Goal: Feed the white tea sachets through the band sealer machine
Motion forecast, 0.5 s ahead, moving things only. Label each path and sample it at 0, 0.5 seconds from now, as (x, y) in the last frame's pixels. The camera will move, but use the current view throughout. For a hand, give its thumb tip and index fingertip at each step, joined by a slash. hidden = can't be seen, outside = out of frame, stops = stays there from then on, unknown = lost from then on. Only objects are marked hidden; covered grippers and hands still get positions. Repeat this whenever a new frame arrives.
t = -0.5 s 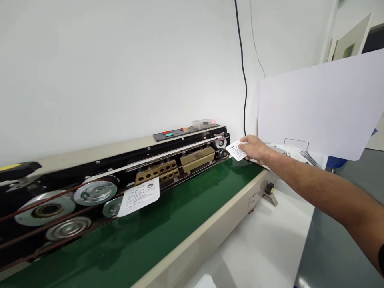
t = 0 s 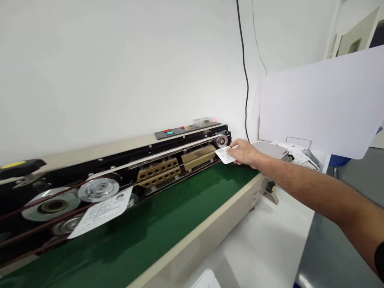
white tea sachet: (226, 155) (209, 176)
right hand: (226, 148)/(229, 146) outside/(214, 252)

